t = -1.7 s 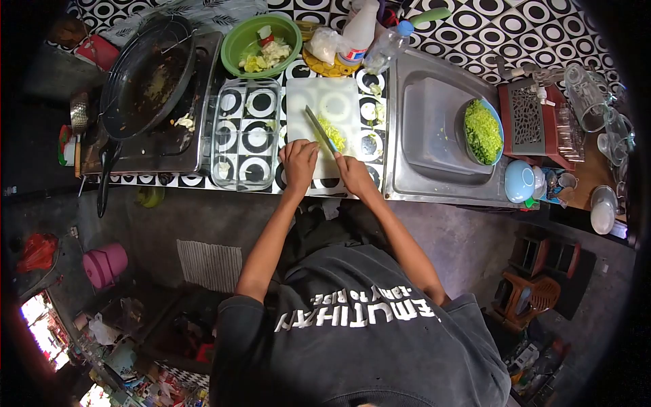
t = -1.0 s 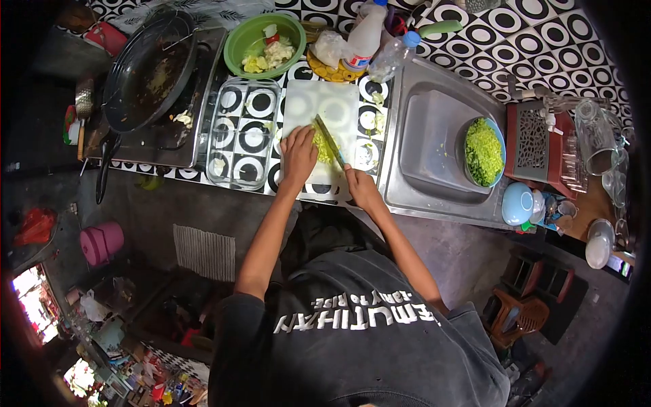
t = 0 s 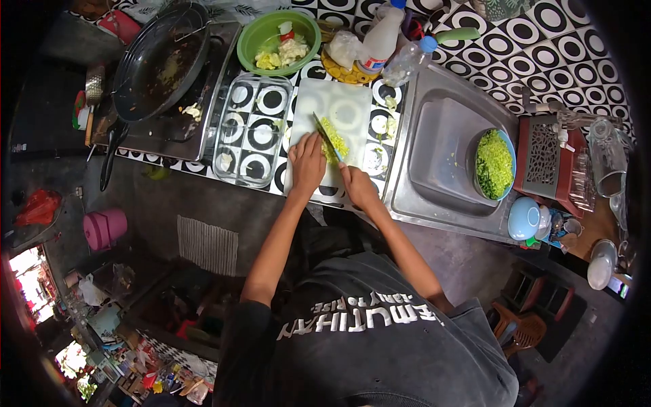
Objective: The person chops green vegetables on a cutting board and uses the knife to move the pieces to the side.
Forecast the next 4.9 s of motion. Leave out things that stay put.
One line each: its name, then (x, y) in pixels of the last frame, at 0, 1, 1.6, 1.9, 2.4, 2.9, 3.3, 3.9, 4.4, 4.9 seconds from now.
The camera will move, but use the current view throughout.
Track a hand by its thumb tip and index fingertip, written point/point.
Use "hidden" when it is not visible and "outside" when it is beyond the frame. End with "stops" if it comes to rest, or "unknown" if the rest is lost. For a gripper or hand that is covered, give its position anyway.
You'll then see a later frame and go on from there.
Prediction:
kitchen knife with blue handle: (329, 140) (322, 138) (322, 147) (332, 139) (330, 137) (338, 121) (332, 134) (331, 133) (325, 145) (324, 143)
pile of chopped green vegetables: (334, 141) (331, 140) (330, 139) (325, 141) (322, 141) (324, 136) (326, 142) (330, 148) (322, 147) (324, 144)
left hand: (321, 154)/(319, 137) (319, 164)/(317, 154) (321, 170)/(319, 154) (328, 166)/(325, 151) (327, 150)/(311, 130) (326, 150)/(308, 130) (316, 133)/(304, 111) (320, 154)/(324, 137) (310, 163)/(303, 144) (320, 162)/(313, 146)
right hand: (343, 163)/(347, 179) (338, 160)/(341, 172) (338, 168)/(344, 179) (351, 163)/(353, 175) (346, 157)/(350, 172) (355, 142)/(357, 161) (355, 151)/(358, 168) (353, 150)/(357, 170) (343, 164)/(348, 179) (337, 163)/(344, 179)

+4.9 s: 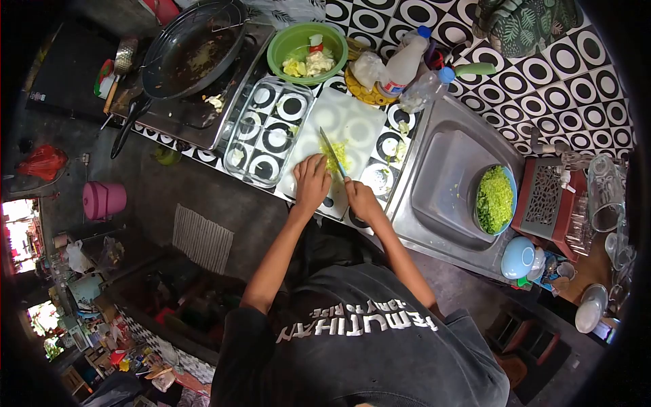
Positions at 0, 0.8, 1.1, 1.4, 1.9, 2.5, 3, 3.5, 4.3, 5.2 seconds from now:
kitchen knife with blue handle: (335, 156) (326, 153) (327, 155) (329, 153) (328, 150) (328, 145) (320, 152) (351, 159) (335, 154) (334, 155)
left hand: (328, 173)/(324, 156) (319, 175)/(321, 162) (313, 180)/(320, 165) (309, 182)/(317, 167) (313, 176)/(317, 159) (311, 181)/(316, 166) (311, 185)/(315, 170) (329, 168)/(325, 145) (311, 172)/(314, 153) (324, 171)/(323, 154)
right hand: (345, 176)/(348, 193) (334, 174)/(338, 191) (334, 178)/(337, 195) (334, 176)/(334, 194) (332, 173)/(333, 194) (331, 169)/(331, 189) (323, 178)/(324, 191) (353, 186)/(351, 199) (342, 184)/(337, 201) (341, 180)/(341, 196)

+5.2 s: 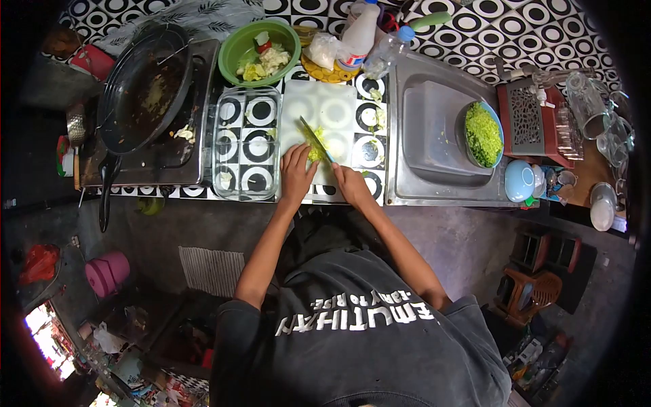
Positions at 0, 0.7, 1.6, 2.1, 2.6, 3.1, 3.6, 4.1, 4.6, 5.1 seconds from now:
kitchen knife with blue handle: (319, 143) (313, 132) (309, 146) (311, 139) (337, 140) (311, 176) (332, 144) (345, 135) (329, 143) (326, 138)
pile of chopped green vegetables: (315, 148) (313, 145) (314, 141) (315, 140) (312, 144) (312, 144) (318, 139) (327, 139) stops
left hand: (316, 162)/(309, 146) (312, 163)/(309, 147) (308, 160)/(299, 142) (308, 159)/(304, 145) (309, 169)/(301, 150) (295, 188)/(289, 168) (310, 159)/(301, 138) (325, 148)/(326, 128) (321, 160)/(314, 141) (318, 162)/(317, 146)
right hand: (336, 164)/(340, 181) (326, 151)/(334, 170) (322, 170)/(328, 182) (324, 162)/(329, 176) (350, 161)/(351, 181) (334, 189)/(340, 200) (350, 167)/(353, 191) (360, 157)/(361, 178) (347, 166)/(350, 181) (340, 155)/(344, 174)

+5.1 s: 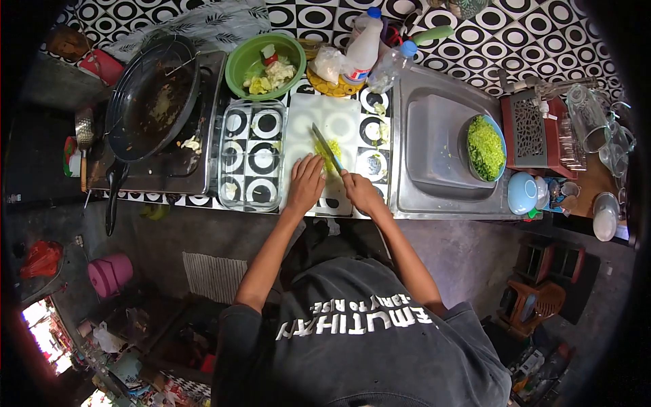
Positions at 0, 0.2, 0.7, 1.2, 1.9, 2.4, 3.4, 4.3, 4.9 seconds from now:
kitchen knife with blue handle: (330, 152) (326, 150) (322, 152) (321, 156) (315, 146) (319, 153) (329, 153) (328, 138) (328, 145)
left hand: (321, 176)/(321, 160) (317, 174)/(317, 159) (316, 174)/(315, 160) (315, 171)/(312, 158) (315, 173)/(312, 162) (317, 172)/(310, 154) (319, 170)/(310, 152) (322, 167)/(312, 148) (315, 162)/(317, 146)
right hand: (343, 169)/(347, 188) (338, 174)/(340, 188) (333, 175)/(338, 189) (332, 179)/(337, 189) (327, 171)/(331, 182) (331, 178)/(336, 190) (343, 174)/(348, 187) (340, 155)/(346, 176) (340, 164)/(347, 185)

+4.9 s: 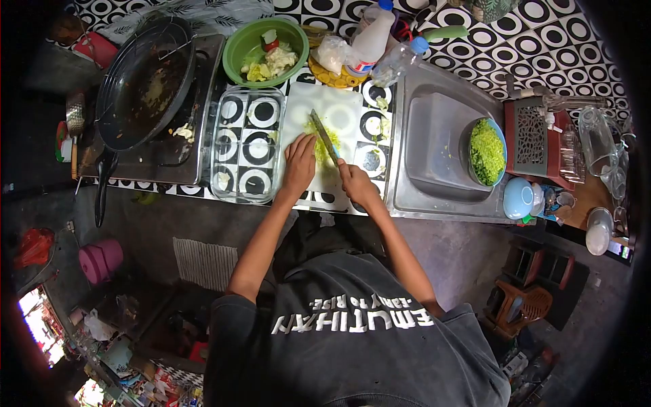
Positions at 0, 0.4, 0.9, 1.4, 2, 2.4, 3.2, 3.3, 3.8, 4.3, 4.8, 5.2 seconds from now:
kitchen knife with blue handle: (327, 138) (321, 126) (321, 138) (322, 137) (325, 131) (326, 141) (335, 108) (332, 104) (325, 130) (339, 150) (328, 183) (330, 148)
pile of chopped green vegetables: (321, 142) (324, 145) (327, 141) (329, 138) (318, 140) (323, 136) (318, 137) (318, 137) (320, 145) (324, 159) (325, 157) (328, 152)
left hand: (312, 154)/(315, 138) (313, 155)/(315, 140) (312, 155)/(314, 141) (317, 152)/(314, 142) (316, 152)/(311, 137) (316, 152)/(310, 134) (319, 170)/(300, 151) (320, 170)/(301, 152) (319, 170)/(289, 152) (319, 172)/(290, 153) unknown
right hand: (339, 159)/(344, 181) (330, 143)/(337, 161) (330, 159)/(337, 174) (334, 158)/(339, 174) (339, 151)/(343, 168) (339, 162)/(343, 176) (356, 111)/(356, 111) (355, 108)/(356, 105) (347, 126)/(352, 122) (367, 149)/(368, 143) (357, 182)/(361, 183) (360, 160)/(364, 164)

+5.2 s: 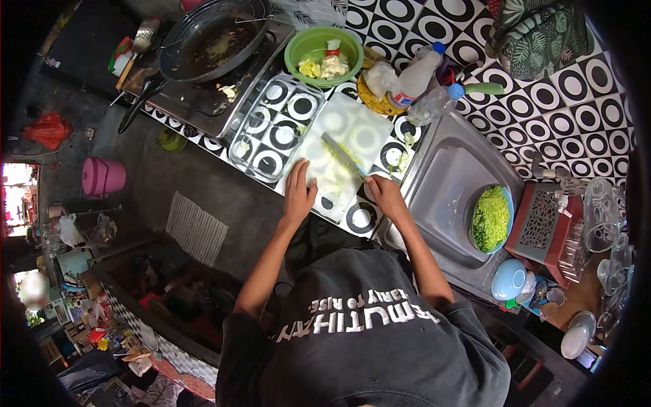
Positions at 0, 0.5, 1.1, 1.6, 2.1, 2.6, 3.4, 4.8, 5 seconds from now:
kitchen knife with blue handle: (346, 158) (367, 162) (355, 141) (355, 148) (352, 147) (346, 148) (340, 141) (336, 153) (338, 147)
pile of chopped green vegetables: (343, 161) (344, 154) (341, 150) stops
left hand: (314, 181)/(307, 163) (336, 165)/(327, 140) (338, 167)/(327, 143) (341, 160)/(328, 134) (337, 158)/(334, 139) (334, 156)/(335, 147) (334, 156)/(334, 149) (331, 162)/(331, 154) (331, 165)/(327, 151)
right hand: (368, 178)/(371, 184) (376, 189)/(367, 195) (369, 171)/(369, 173) (370, 174)/(372, 175) (368, 171)/(368, 180) (360, 171)/(362, 181) (351, 162)/(357, 178) (344, 178)/(350, 188) (346, 169)/(350, 183)

